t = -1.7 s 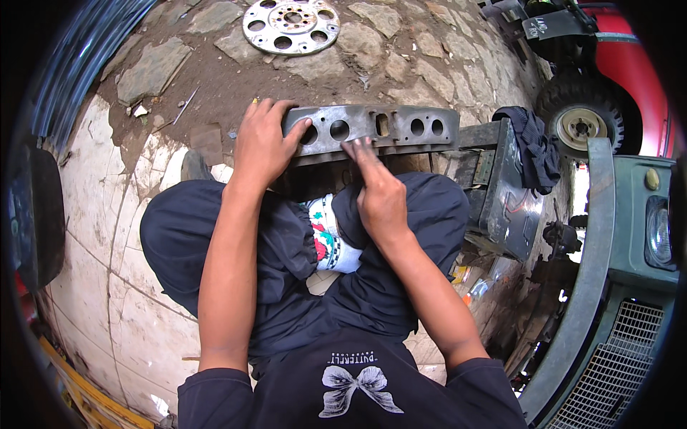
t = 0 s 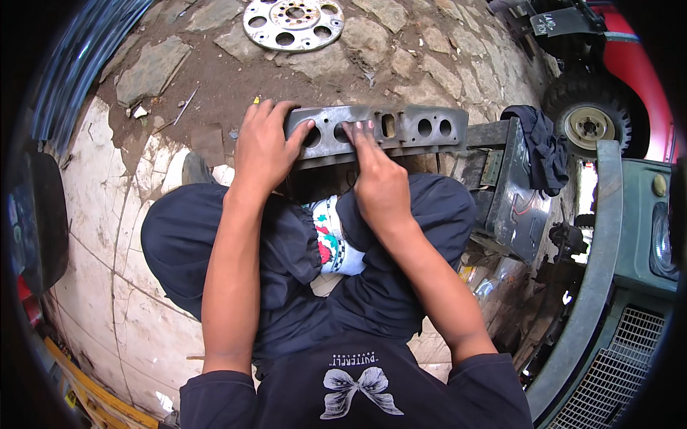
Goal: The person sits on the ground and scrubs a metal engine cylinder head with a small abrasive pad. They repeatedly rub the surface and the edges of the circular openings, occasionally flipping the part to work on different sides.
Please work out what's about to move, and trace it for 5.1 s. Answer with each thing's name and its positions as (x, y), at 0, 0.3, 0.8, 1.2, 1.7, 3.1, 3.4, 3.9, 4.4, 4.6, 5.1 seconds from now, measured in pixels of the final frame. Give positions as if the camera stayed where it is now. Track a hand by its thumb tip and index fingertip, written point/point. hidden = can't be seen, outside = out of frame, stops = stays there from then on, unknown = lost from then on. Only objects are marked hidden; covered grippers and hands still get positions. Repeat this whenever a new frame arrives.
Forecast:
reddish-brown abrasive pad: (352, 131) (348, 135) (349, 119) (336, 134) (349, 123) (343, 119) (346, 106) (347, 107) (334, 132) (352, 157) (307, 208)
left hand: (308, 125)/(292, 107) (308, 121)/(292, 103) (306, 119)/(290, 103) (305, 120)/(288, 105) (306, 119)/(290, 102) (309, 123)/(294, 105) (307, 119)/(293, 101) (307, 120)/(293, 101) (304, 119)/(290, 99) (299, 112)/(285, 91) (298, 209)/(285, 190)
right hand: (365, 163)/(357, 125) (371, 159)/(353, 123) (368, 151)/(352, 113) (360, 162)/(343, 123) (366, 152)/(359, 114) (351, 154)/(352, 115) (353, 141)/(356, 102) (352, 142)/(356, 102) (343, 165)/(341, 123) (360, 187)/(361, 143) (306, 219)/(312, 191)

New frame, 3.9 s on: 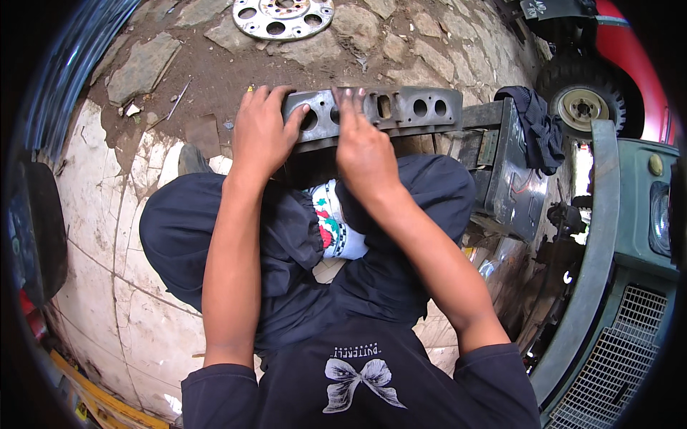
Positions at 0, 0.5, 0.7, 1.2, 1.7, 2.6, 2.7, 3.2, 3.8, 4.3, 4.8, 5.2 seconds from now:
reddish-brown abrasive pad: (342, 97) (330, 122) (350, 145) (307, 198) (306, 192) (304, 200) (311, 199) (323, 205) (327, 217) (326, 203) (373, 204) (343, 113)
left hand: (303, 110)/(288, 92) (300, 110)/(285, 91) (296, 102)/(280, 82) (298, 200)/(283, 181) (296, 190)/(285, 177) (301, 201)/(293, 187) (306, 201)/(298, 187) (314, 202)/(305, 189) (310, 209)/(304, 191) (326, 205)/(311, 203) (281, 119)/(271, 123) (298, 89)/(288, 82)
right hand: (349, 131)/(351, 91) (341, 154)/(337, 112) (359, 174)/(359, 130) (307, 209)/(311, 181) (311, 195)/(313, 187) (307, 206)/(315, 191) (313, 200)/(322, 184) (329, 197)/(326, 178) (326, 201)/(329, 187) (334, 210)/(322, 195) (372, 175)/(359, 171) (330, 112)/(340, 102)

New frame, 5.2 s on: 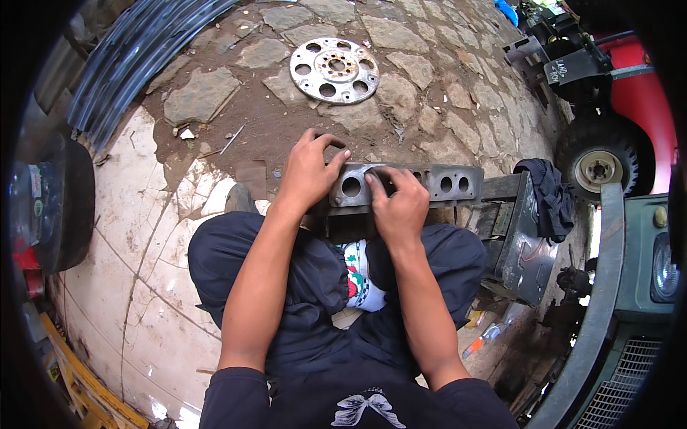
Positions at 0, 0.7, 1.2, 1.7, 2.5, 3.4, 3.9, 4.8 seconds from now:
reddish-brown abrasive pad: (381, 180) (380, 180) (378, 179) (384, 172) (371, 181) (361, 189) (346, 242) (501, 165)
left hand: (345, 153)/(336, 143) (343, 154)/(335, 153) (343, 154)/(336, 155) (341, 151)/(335, 155) (342, 152)/(333, 154) (330, 136)/(324, 146) (319, 140)/(312, 141) (327, 127)/(304, 90)
right hand: (371, 178)/(380, 169) (372, 172)/(380, 166) (365, 177)/(374, 169) (367, 174)/(374, 167) (365, 177)/(373, 168) (355, 186)/(363, 179) (345, 235)/(342, 225) (490, 169)/(500, 156)

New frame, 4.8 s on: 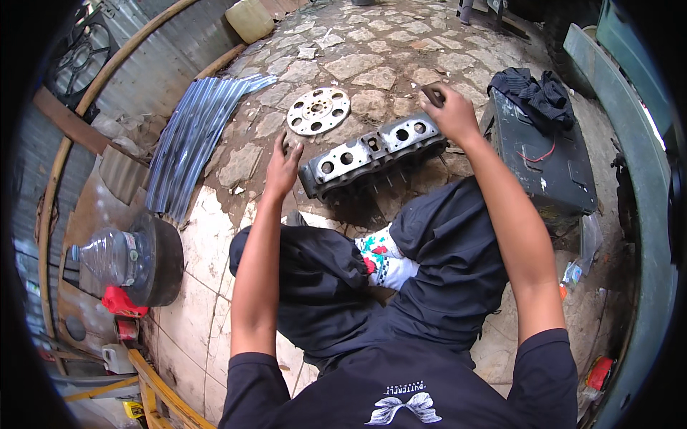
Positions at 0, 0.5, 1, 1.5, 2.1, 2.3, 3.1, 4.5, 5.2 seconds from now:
grey metal engine cylinder head: (371, 157) (373, 163) (378, 174) (383, 180) (385, 186) (383, 188) (379, 184) (395, 201) (397, 202)
reddish-brown abrasive pad: (433, 95) (435, 115) (438, 120) (458, 133) (459, 133) (451, 137) (437, 127) (404, 174) (399, 169)
left hand: (300, 144)/(284, 132) (314, 158)/(309, 174) (312, 172)/(314, 180) (319, 178)/(318, 193) (321, 180)/(321, 194) (312, 190)/(312, 203) (308, 182)/(310, 194) (365, 179)/(361, 181) (365, 177)/(363, 179)
right hand: (421, 103)/(430, 90) (422, 115)/(434, 109) (427, 122)/(438, 117) (444, 133)/(455, 132) (445, 140)/(461, 132) (438, 141)/(452, 135) (440, 107)/(436, 117) (402, 175)/(403, 171) (397, 171)/(402, 167)

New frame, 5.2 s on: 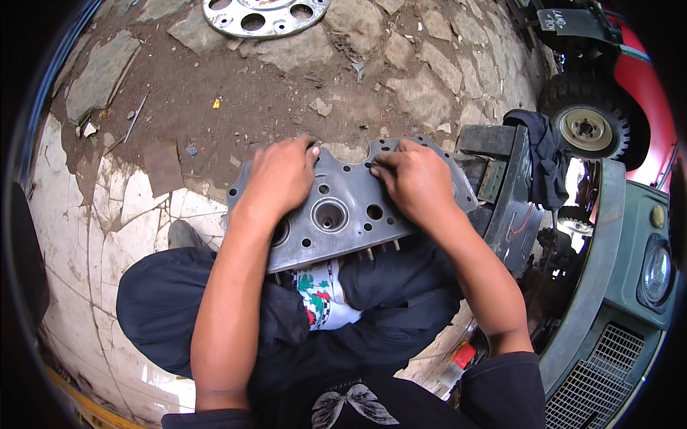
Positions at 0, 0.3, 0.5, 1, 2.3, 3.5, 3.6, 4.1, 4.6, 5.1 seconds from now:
grey metal engine cylinder head: (352, 206) (347, 200) (342, 200) (333, 201) (357, 204) (365, 201) (362, 203) (354, 204) (356, 200) (355, 197)
reddish-brown abrasive pad: (378, 166) (477, 173) (461, 170) (435, 159) (285, 184) (263, 206) (254, 189) (250, 158) (274, 203) (306, 218)
left hand: (317, 153)/(305, 144) (329, 178)/(294, 138) (355, 236)/(330, 177) (256, 174)/(226, 151) (311, 195)/(271, 150) (281, 209)/(236, 170) (272, 192)/(230, 159) (274, 165)/(231, 138) (298, 216)/(249, 172) (334, 249)/(290, 183)
right hand: (376, 170)/(382, 162) (509, 149)/(484, 125) (489, 140)/(464, 122) (441, 139)/(430, 126) (378, 135)/(363, 126) (410, 120)/(362, 116) (408, 118)/(359, 115) (402, 113)/(351, 113) (388, 112)/(347, 115) (384, 109)/(349, 100)

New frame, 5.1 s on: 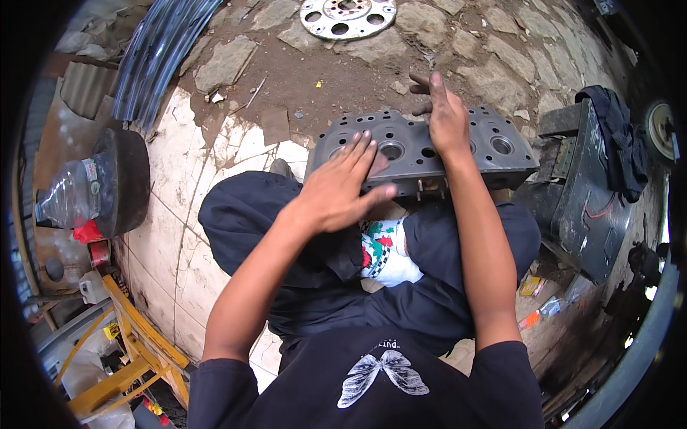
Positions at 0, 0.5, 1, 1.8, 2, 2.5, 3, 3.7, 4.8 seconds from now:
grey metal engine cylinder head: (419, 151) (419, 153) (414, 154) (426, 151) (423, 151) (424, 152) (433, 148) (433, 150) (446, 146)
reddish-brown abrasive pad: (376, 163) (396, 162) (434, 174) (402, 167) (389, 168) (450, 175) (463, 176) (481, 180) (509, 173)
left hand: (394, 188)/(368, 139) (403, 195)/(390, 139) (440, 210)/(429, 142) (411, 211)/(400, 142) (402, 217)/(393, 143) (437, 186)/(461, 160) (440, 172)/(471, 163) (458, 175)/(480, 169) (483, 170)/(508, 164)
right hand: (431, 75)/(413, 78) (561, 98)/(544, 93) (497, 86)/(500, 91) (496, 91)/(501, 94) (490, 89)/(498, 95) (484, 89)/(489, 94) (494, 93)/(496, 93) (490, 91)/(500, 95) (527, 103)/(497, 109)

